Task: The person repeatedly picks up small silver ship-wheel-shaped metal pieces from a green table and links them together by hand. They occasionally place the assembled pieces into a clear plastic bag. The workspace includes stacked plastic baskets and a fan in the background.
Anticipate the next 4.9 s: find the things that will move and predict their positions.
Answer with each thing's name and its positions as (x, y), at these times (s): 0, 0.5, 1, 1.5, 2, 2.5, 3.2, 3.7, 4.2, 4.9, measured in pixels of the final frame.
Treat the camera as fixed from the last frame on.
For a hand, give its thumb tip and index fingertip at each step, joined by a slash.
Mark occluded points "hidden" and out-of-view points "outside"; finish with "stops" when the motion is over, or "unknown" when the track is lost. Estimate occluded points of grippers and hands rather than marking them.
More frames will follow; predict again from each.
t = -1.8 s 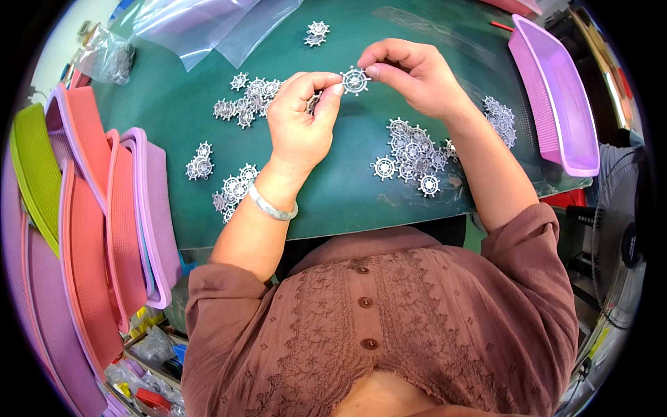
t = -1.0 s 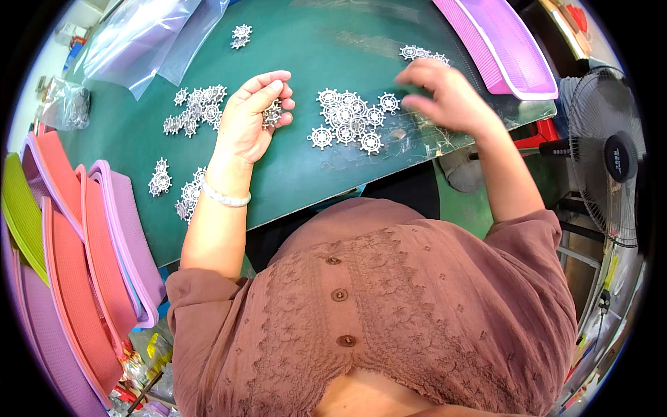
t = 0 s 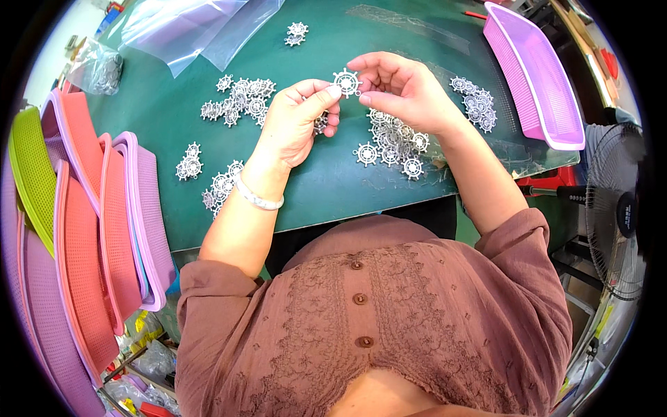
silver ship-wheel charm: (347, 82) (349, 86) (351, 87) (353, 95) (350, 82) (351, 83) (355, 86) (358, 89) (363, 90) (362, 84)
handful of silver ship-wheel charms: (320, 123) (321, 124) (323, 126) (323, 125) (324, 125) (319, 115) (314, 107) (318, 110) stops
left hand: (335, 90)/(337, 96) (334, 91)/(339, 97) (338, 94)/(344, 99) (334, 91)/(341, 98) (337, 93)/(343, 95) (342, 99)/(347, 98) (339, 99)/(341, 92) (343, 100)/(343, 94) (352, 105)/(349, 95) (348, 101)/(343, 93)
right hand: (363, 97)/(350, 71) (367, 93)/(356, 78) (366, 89)/(359, 89) (368, 88)/(359, 92) (365, 92)/(358, 94) (368, 86)/(360, 89) (365, 92)/(358, 81) (365, 95)/(360, 82) (367, 95)/(358, 85) (371, 90)/(363, 78)

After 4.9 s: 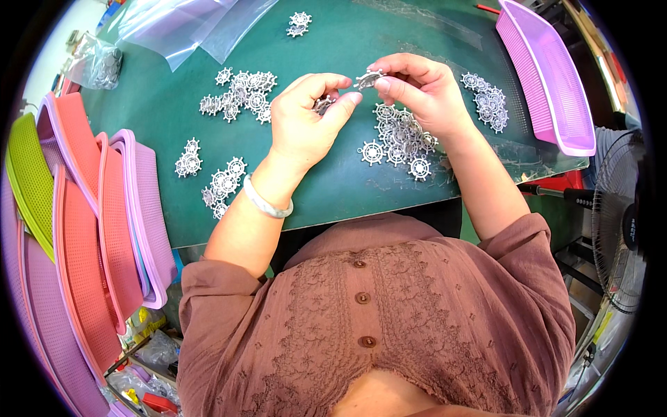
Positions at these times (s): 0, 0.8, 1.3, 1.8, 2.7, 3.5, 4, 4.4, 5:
silver ship-wheel charm: (369, 79) (370, 86) (367, 85) (361, 86) (358, 86) (354, 83) (352, 89) (350, 91) (352, 101)
handful of silver ship-wheel charms: (324, 104) (321, 103) (319, 102) (327, 118) (327, 118) (331, 117) stops
left hand: (354, 96)/(348, 88) (349, 96)/(353, 89) (351, 97)/(354, 93) (344, 87)/(348, 92) (337, 83)/(346, 88) (339, 82)/(351, 71) (335, 83)/(350, 69) (332, 82)/(353, 73) (337, 83)/(358, 81)
right hand: (379, 85)/(370, 73) (380, 89)/(365, 77) (380, 88)/(369, 73) (382, 83)/(368, 68) (378, 87)/(366, 77) (375, 95)/(371, 89) (368, 100)/(366, 65) (364, 106)/(362, 64) (515, 82)/(523, 67)

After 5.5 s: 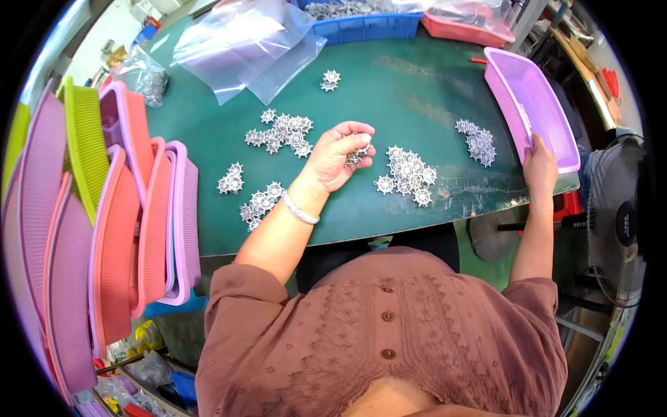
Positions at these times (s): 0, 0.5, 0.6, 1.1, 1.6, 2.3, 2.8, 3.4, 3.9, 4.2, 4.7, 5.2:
handful of silver ship-wheel charms: (356, 155) (348, 154) (345, 154) (351, 169) (349, 167) (360, 48) hidden hidden (372, 49) (369, 48) (365, 46) (335, 42)
small clear plastic bag: (285, 69) (285, 69) (285, 69) (285, 69) (292, 61) (391, 89) (389, 91) (380, 100) (384, 84) (413, 87) (381, 22) (353, 20)
left hand: (366, 138)/(369, 131) (355, 134)/(356, 132) (351, 133)/(354, 132) (361, 145)/(367, 143) (362, 147)/(370, 146) (380, 55)/(380, 58) (355, 87)/(366, 78) (349, 55)/(353, 51) (385, 39)/(379, 46) (382, 46)/(376, 44) (364, 5)/outside (336, 4)/outside
right hand: (530, 147)/(535, 134) (497, 112)/(502, 97) (462, 100)/(463, 85) (331, 51)/(336, 41) (327, 18)/(328, 19) (406, 95)/(414, 90) (398, 111)/(404, 106) (399, 100)/(396, 95) (400, 77)/(389, 67) (407, 56)/(397, 46) (394, 9)/(391, 6) (376, 15)/outside

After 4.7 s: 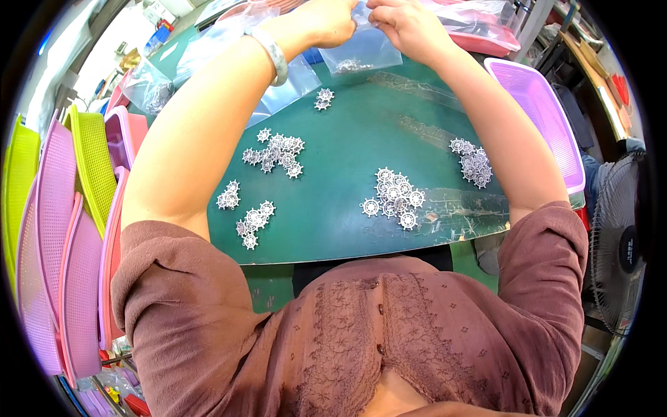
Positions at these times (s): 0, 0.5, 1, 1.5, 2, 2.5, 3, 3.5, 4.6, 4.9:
handful of silver ship-wheel charms: (352, 66) (324, 62) (324, 65) (320, 73) (317, 80) stops
small clear plastic bag: (360, 44) (334, 42) (326, 47) (327, 56) (313, 79) stops
pile of silver ship-wheel charms: (275, 152) (275, 152) (275, 152) (275, 152) (275, 152) (302, 151) (342, 152) stops
left hand: (351, 21)/(353, 5) (324, 21)/(320, 15) (310, 35)/(312, 24) (295, 7)/(297, 2) (269, 142)/(253, 120) (318, 180)/(292, 128) (359, 182)/(346, 134) (324, 143)/(326, 128) (339, 141)/(352, 138) (339, 143)/(351, 138)
right hand: (381, 25)/(377, 22) (365, 31)/(347, 9) (362, 64)/(360, 41) (355, 53)/(359, 55) (335, 89)/(337, 78) (319, 153)/(297, 121) (356, 106)/(342, 97) (360, 153)/(353, 132) (365, 139)/(359, 129) (367, 138)/(361, 132)

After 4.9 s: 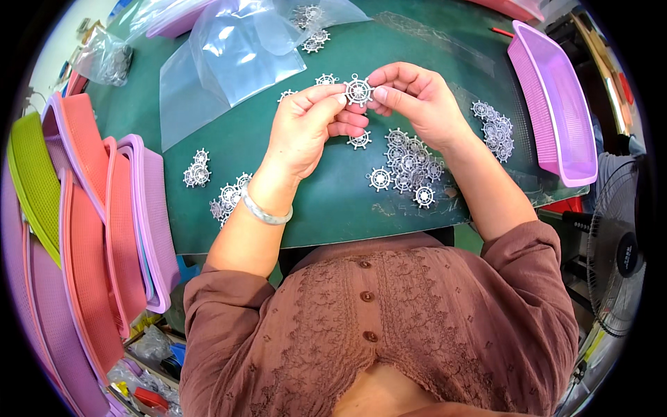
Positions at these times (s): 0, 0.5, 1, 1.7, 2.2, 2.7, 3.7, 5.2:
silver ship-wheel charm: (357, 91) (359, 90) (356, 94) (359, 96) (361, 96) (365, 95) (366, 103) (366, 105)
left hand: (339, 96)/(355, 90) (338, 94)/(355, 89) (346, 94)/(364, 92) (353, 102)/(357, 94) (356, 105)/(354, 90) (359, 107)/(355, 98) (364, 112)/(361, 101) (359, 111)/(360, 103)
right hand: (378, 91)/(368, 83) (377, 93)/(367, 87) (373, 108)/(368, 93) (374, 104)/(372, 90) (377, 98)/(372, 90) (374, 99)/(366, 92) (369, 112)/(359, 95) (374, 107)/(357, 98)

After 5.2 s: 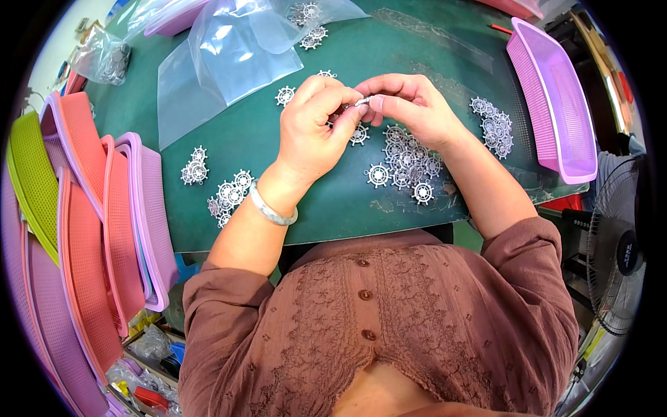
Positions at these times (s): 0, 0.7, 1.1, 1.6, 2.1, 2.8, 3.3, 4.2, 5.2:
silver ship-wheel charm: (364, 101) (332, 104) (253, 167) stops
left hand: (356, 107)/(358, 100) (327, 112)/(323, 104) (246, 170)/(248, 164) (292, 128)/(301, 114) (341, 97)/(344, 88) (343, 104)/(346, 92) (343, 104)/(347, 94) (348, 107)/(350, 96) (353, 112)/(348, 82)
right hand: (372, 103)/(355, 95) (373, 106)/(364, 97) (372, 115)/(365, 98) (365, 107)/(362, 87) (368, 101)/(361, 78) (371, 102)/(368, 93) (371, 104)/(366, 95) (369, 110)/(366, 101) (370, 104)/(366, 93)

